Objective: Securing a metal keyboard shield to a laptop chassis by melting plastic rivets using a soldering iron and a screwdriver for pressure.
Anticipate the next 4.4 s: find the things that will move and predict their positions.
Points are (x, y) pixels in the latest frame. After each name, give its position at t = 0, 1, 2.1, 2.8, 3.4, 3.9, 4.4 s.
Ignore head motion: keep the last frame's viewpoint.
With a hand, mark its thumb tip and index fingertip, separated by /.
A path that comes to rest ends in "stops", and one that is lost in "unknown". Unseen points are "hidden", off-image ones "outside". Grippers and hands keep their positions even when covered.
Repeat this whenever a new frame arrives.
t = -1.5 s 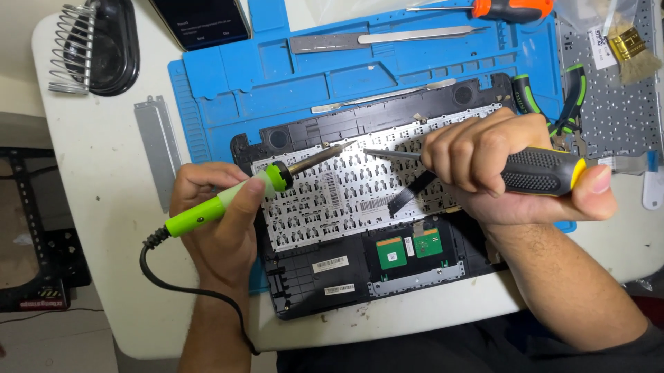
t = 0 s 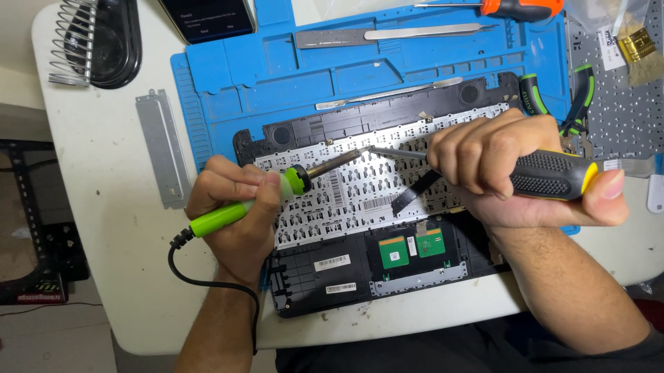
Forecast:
green soldering iron: (288, 183) (281, 186) (278, 187) (282, 186) (272, 188) (247, 192) (274, 181)
left hand: (272, 175)/(253, 198) (263, 172)/(249, 200) (259, 173)/(243, 203) (261, 173)/(247, 200) (248, 173)/(233, 198) (231, 177)/(205, 206) (253, 168)/(236, 192)
right hand: (608, 183)/(509, 191) (608, 184)/(511, 187) (608, 184)/(509, 188) (610, 182)/(508, 189) (618, 181)/(510, 187) (631, 183)/(509, 194) (632, 185)/(508, 196)

